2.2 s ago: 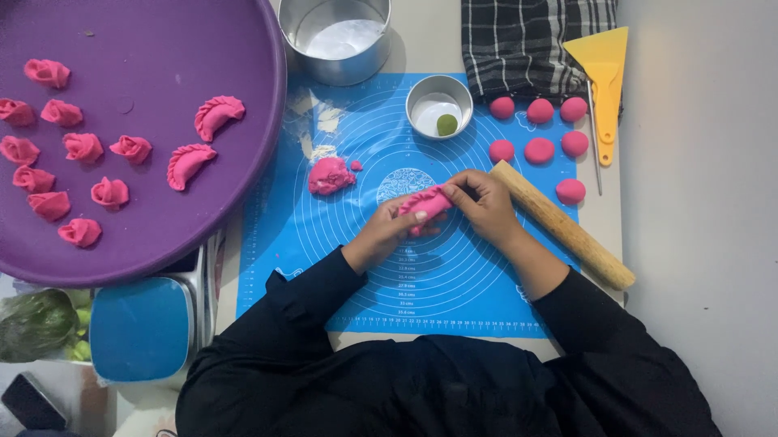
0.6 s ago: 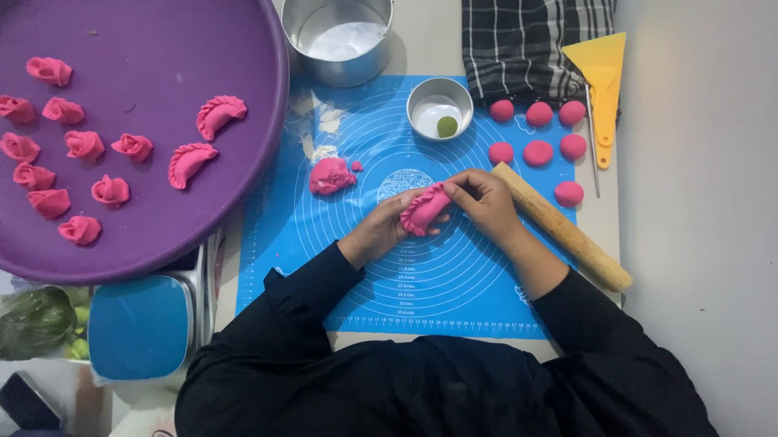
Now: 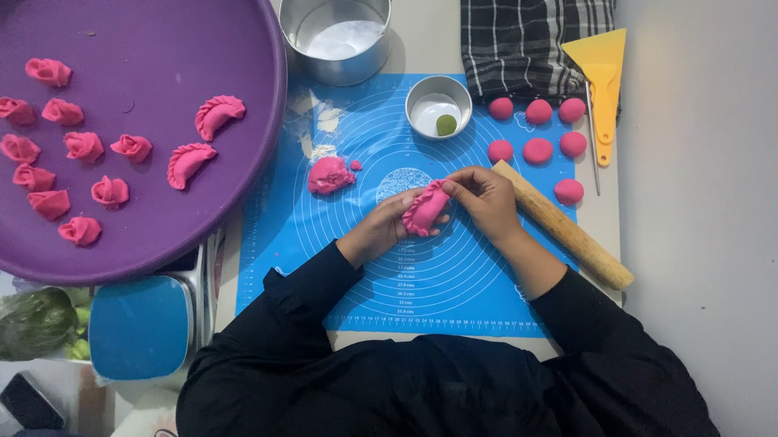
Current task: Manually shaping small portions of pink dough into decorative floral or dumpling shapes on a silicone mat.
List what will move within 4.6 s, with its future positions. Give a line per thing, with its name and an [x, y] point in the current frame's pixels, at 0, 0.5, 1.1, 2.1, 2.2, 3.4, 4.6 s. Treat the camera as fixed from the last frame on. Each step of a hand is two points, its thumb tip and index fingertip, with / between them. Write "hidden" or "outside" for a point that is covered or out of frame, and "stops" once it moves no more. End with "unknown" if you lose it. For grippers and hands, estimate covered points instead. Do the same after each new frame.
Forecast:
left hand: [411, 198]/[441, 189] [406, 195]/[440, 187] [408, 196]/[437, 182] [407, 199]/[432, 180] [409, 199]/[433, 180] [409, 201]/[431, 178] [405, 193]/[426, 175]

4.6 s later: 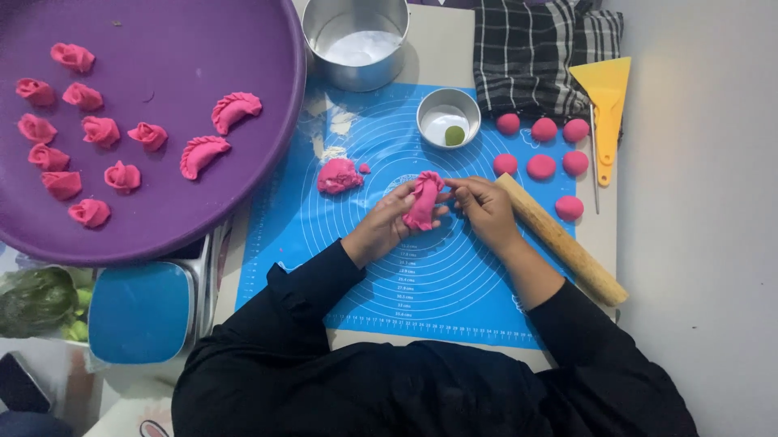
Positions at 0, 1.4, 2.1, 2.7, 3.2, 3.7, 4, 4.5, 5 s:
pink crimped dumpling: [423, 202] [418, 206] [420, 206] [420, 208] [398, 181] [197, 83] [195, 99] [178, 105] [178, 105]
left hand: [412, 197]/[433, 182] [400, 177]/[435, 189] [414, 187]/[432, 187] [421, 193]/[434, 190] [415, 193]/[407, 163] [208, 96]/[196, 79] [205, 109]/[193, 91] [246, 81]/[235, 53] [368, 171]/[360, 164]
right hand: [458, 186]/[446, 179] [450, 186]/[440, 184] [449, 189]/[440, 184] [449, 186]/[439, 182] [450, 189]/[441, 185] [452, 190]/[443, 185] [451, 187]/[440, 184] [449, 185]/[440, 181] [437, 207]/[433, 198]

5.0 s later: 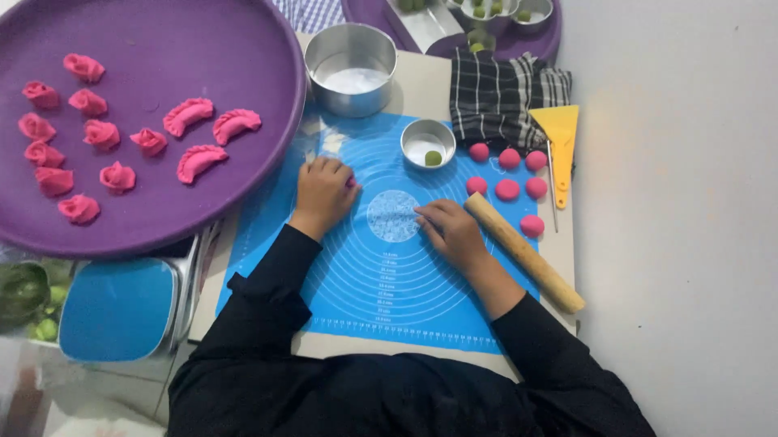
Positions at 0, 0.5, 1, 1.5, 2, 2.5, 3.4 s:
left hand: [355, 187]/[349, 180] [349, 186]/[347, 179] [336, 179]/[344, 176] [345, 179]/[342, 176] [348, 173]/[341, 189] [356, 179]/[341, 182] [354, 173]/[342, 191]
right hand: [418, 219]/[414, 211] [446, 204]/[465, 175] [445, 203]/[462, 181] stops

